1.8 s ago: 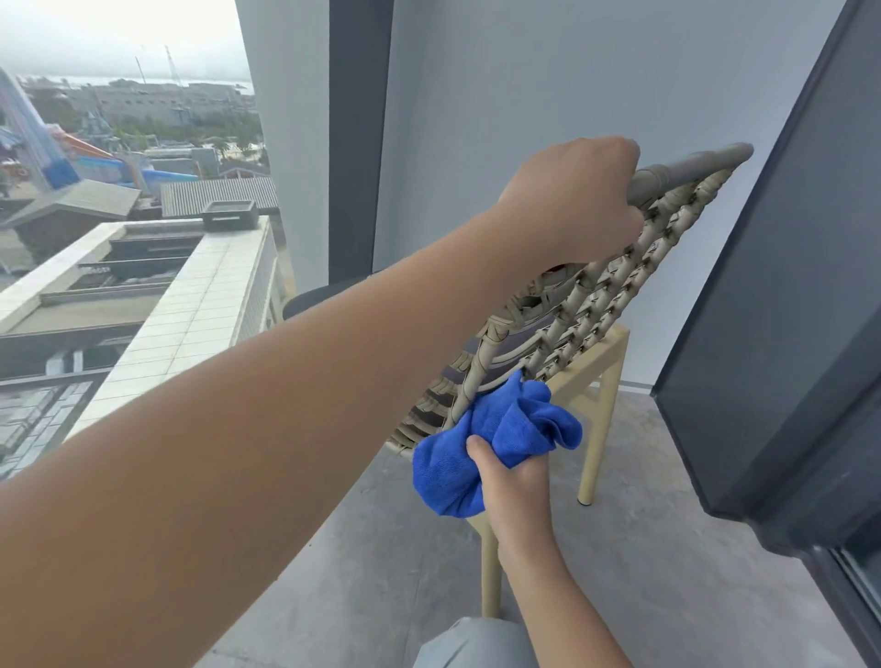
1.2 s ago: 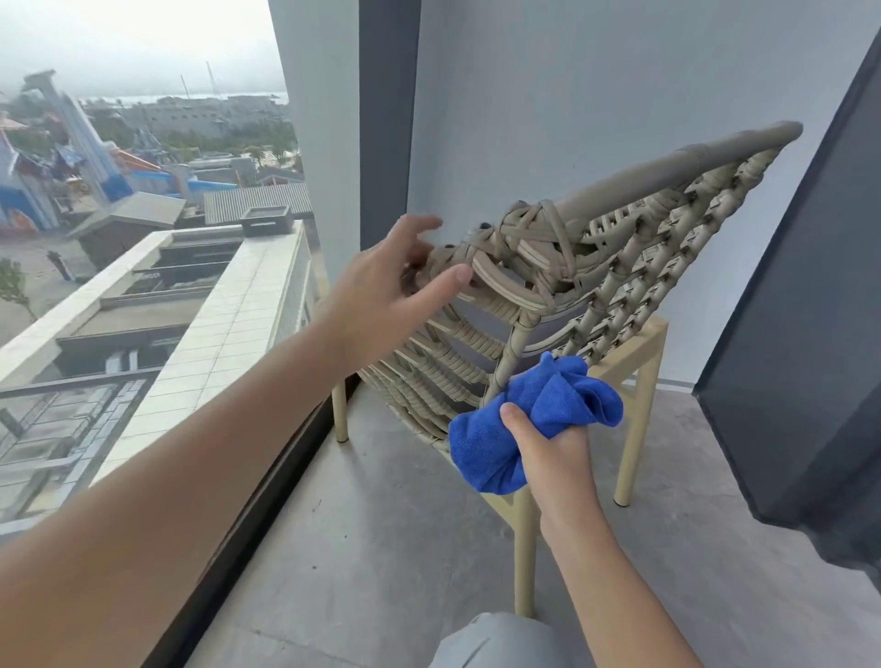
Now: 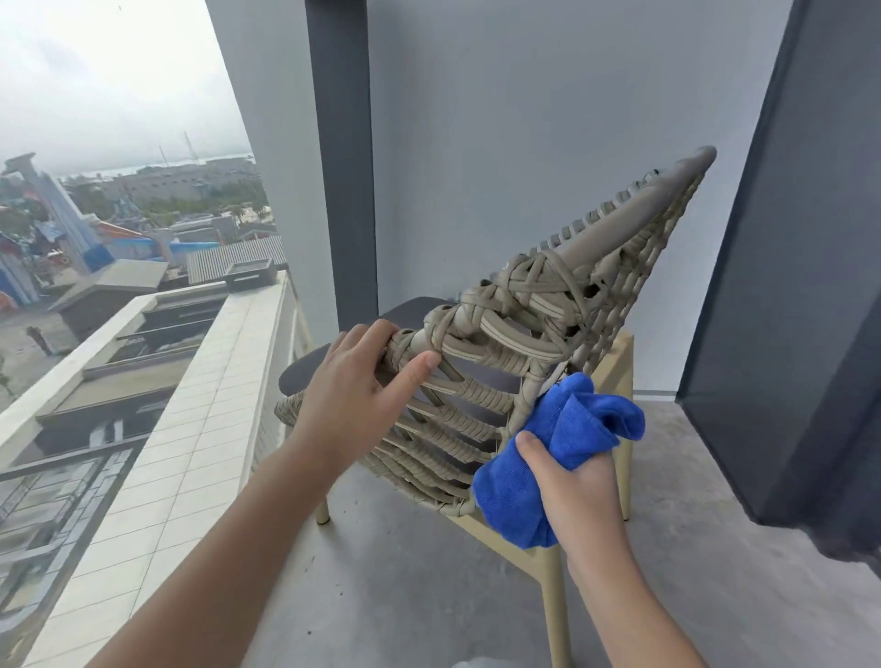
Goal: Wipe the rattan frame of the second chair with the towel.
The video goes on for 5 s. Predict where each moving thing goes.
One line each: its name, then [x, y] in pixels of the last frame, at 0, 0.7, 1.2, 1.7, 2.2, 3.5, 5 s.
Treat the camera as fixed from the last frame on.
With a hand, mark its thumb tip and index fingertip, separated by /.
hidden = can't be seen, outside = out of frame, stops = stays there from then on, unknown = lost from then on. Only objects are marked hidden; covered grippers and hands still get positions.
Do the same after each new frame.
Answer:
blue towel: [553, 452] [787, 406] outside outside [800, 351] [832, 322] [787, 355]
rattan chair with dark gray seat: [489, 379] [608, 368] [654, 342] [632, 355] [611, 357] [610, 349] [604, 354]
left hand: [430, 353]/[405, 356] [732, 316]/[664, 334] [705, 305]/[643, 351] [694, 304]/[637, 354] [686, 304]/[622, 355] [687, 302]/[641, 361] [685, 305]/[622, 348]
right hand: [520, 436]/[546, 413] [741, 383]/[761, 384] outside [840, 302]/outside [732, 384]/[798, 340] [761, 364]/[824, 319] [705, 380]/[782, 357]

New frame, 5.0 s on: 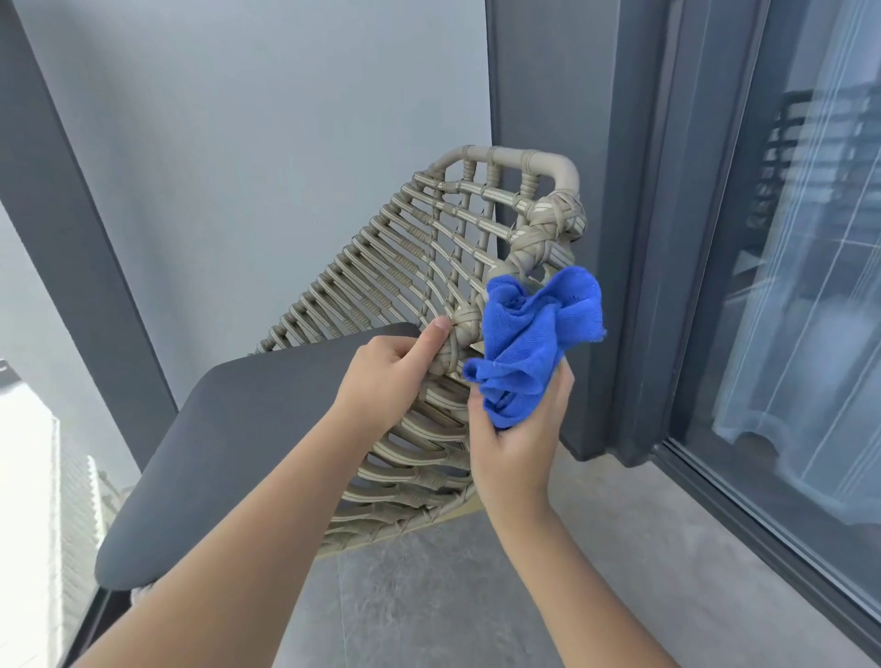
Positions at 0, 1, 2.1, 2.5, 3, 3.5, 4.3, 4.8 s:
blue towel: [531, 342] [524, 435] [469, 444] [541, 457] [495, 457] [445, 463] [496, 491] [420, 503]
left hand: [444, 316]/[401, 374] [371, 406]/[342, 457] [357, 424]/[307, 472] [358, 426]/[305, 467] [360, 429]/[306, 468] [357, 428]/[303, 475] [351, 423]/[301, 470] [354, 420]/[301, 476]
right hand: [480, 382]/[528, 344] [502, 441]/[527, 416] [439, 461]/[476, 430] [526, 462]/[545, 444] [469, 463]/[489, 445] [405, 479]/[476, 438] [474, 491]/[505, 475] [387, 496]/[435, 476]

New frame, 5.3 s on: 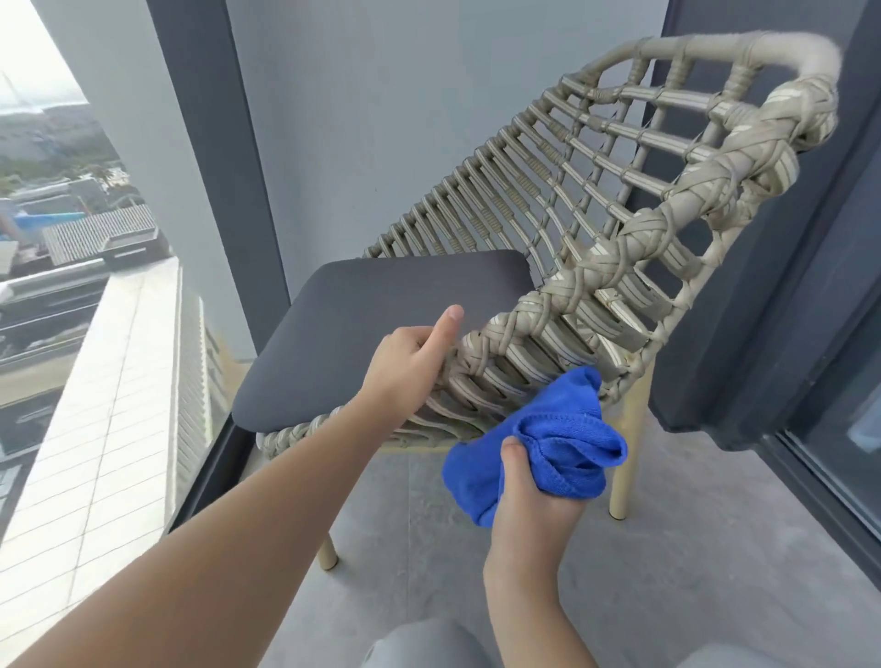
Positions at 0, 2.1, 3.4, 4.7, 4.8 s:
blue towel: [540, 443] [528, 456] [442, 443] [395, 451] [404, 460]
rattan chair with dark gray seat: [509, 296] [485, 330] [466, 326] stops
left hand: [460, 307]/[427, 373] [334, 396]/[321, 417] [347, 394]/[329, 420] [330, 381]/[330, 413] [331, 384]/[326, 415]
right hand: [510, 437]/[553, 421] [510, 461]/[527, 442] [414, 435]/[460, 414] [368, 446]/[405, 417] [389, 459]/[417, 430]

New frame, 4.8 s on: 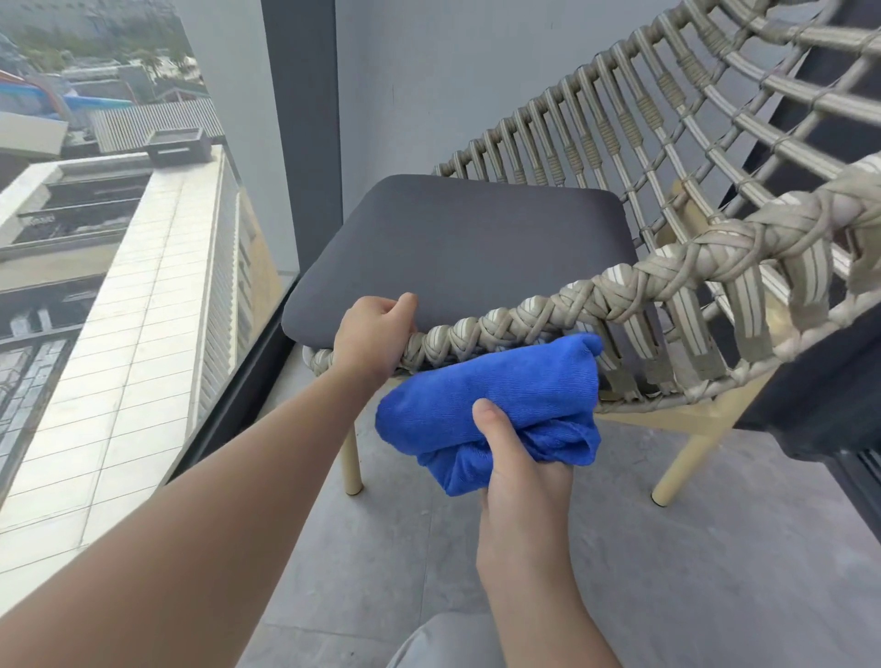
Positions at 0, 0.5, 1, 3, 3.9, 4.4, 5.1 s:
blue towel: [496, 408] [583, 432] [528, 411] [479, 426] [514, 412] [649, 309] outside
rattan chair with dark gray seat: [578, 269] [583, 269] [579, 271] [575, 266] [579, 270] [590, 257] [577, 221]
left hand: [407, 305]/[396, 339] [406, 306]/[398, 337] [408, 305]/[386, 329] [387, 313]/[386, 347] [390, 315]/[385, 344] [410, 308]/[410, 320] outside
right hand: [480, 403]/[514, 376] [571, 417]/[596, 409] [509, 395]/[540, 372] [462, 424]/[498, 412] [499, 385]/[508, 369] unknown

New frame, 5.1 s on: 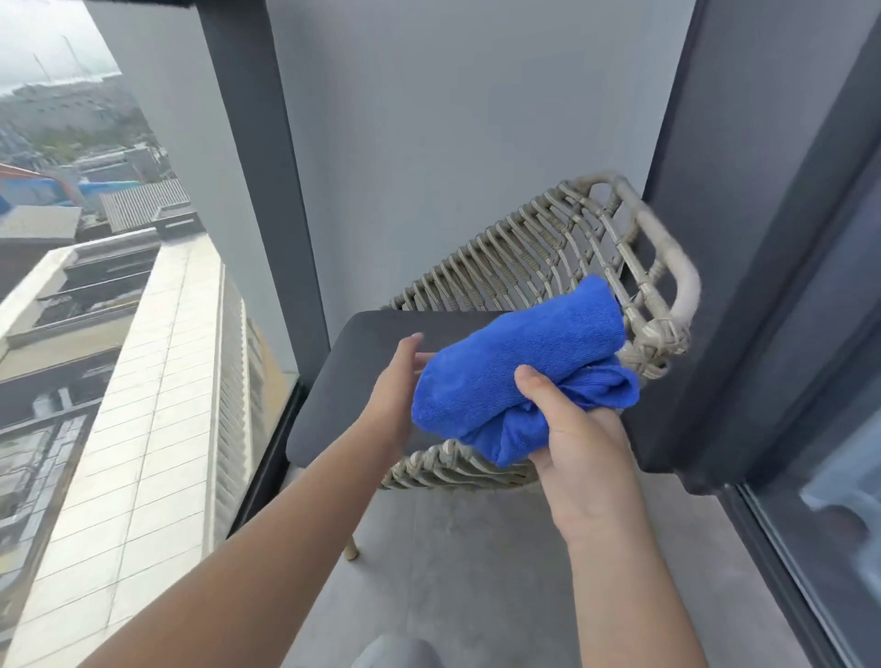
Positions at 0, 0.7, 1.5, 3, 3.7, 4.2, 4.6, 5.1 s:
blue towel: [526, 369] outside [501, 221] [514, 377] [691, 533] outside [665, 545] [185, 139]
rattan chair with dark gray seat: [496, 351] [496, 351] [501, 345] [497, 359] [578, 424] [606, 473] [618, 469] [618, 469]
left hand: [430, 338]/[449, 375] outside [501, 220]/[507, 237] [523, 375]/[524, 389] [724, 541]/[699, 551] outside [682, 545]/[680, 562] [170, 131]/[183, 140]
right hand: [515, 373]/[528, 346] outside [652, 200]/[663, 224] [668, 303]/[660, 310] outside outside outside [261, 108]/[223, 172]

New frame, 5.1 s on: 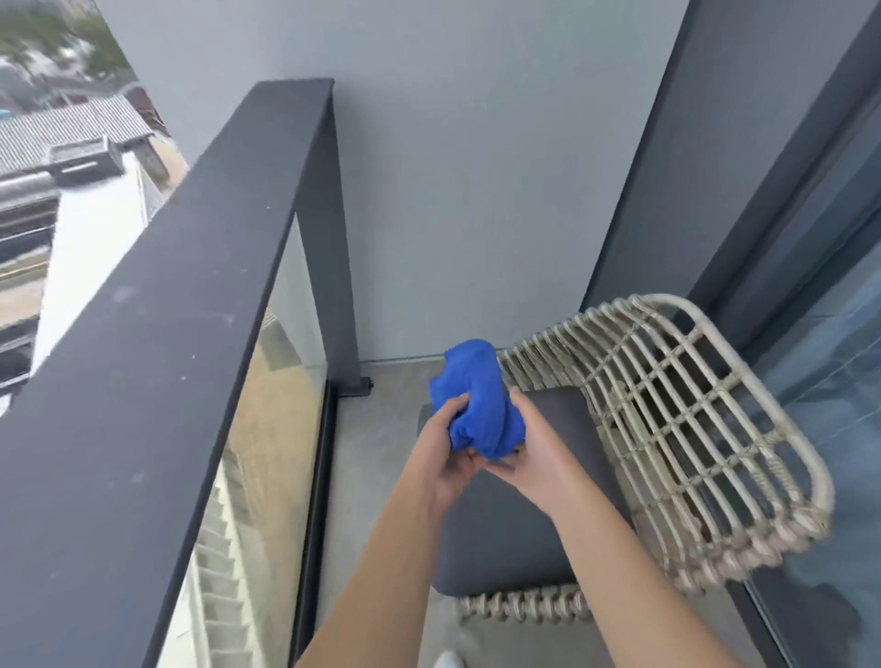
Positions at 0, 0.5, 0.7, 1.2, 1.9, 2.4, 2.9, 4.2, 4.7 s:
blue towel: [476, 399] [516, 372] [568, 360] [689, 351] [698, 359] [750, 402] [812, 461] [700, 308] [683, 299]
left hand: [478, 403]/[489, 411] [523, 382]/[516, 379] [574, 376]/[564, 372] [679, 333]/[666, 351] [695, 344]/[704, 354] [758, 383]/[757, 392] [816, 442]/[817, 451] [699, 294]/[704, 298] [683, 285]/[677, 291]
right hand: [508, 391]/[480, 401] [532, 361]/[517, 369] [567, 363]/[567, 365] [699, 346]/[707, 349] [705, 352]/[713, 363] [758, 401]/[768, 409] [826, 459]/[836, 468] [726, 299]/[712, 316] [712, 303]/[697, 311]

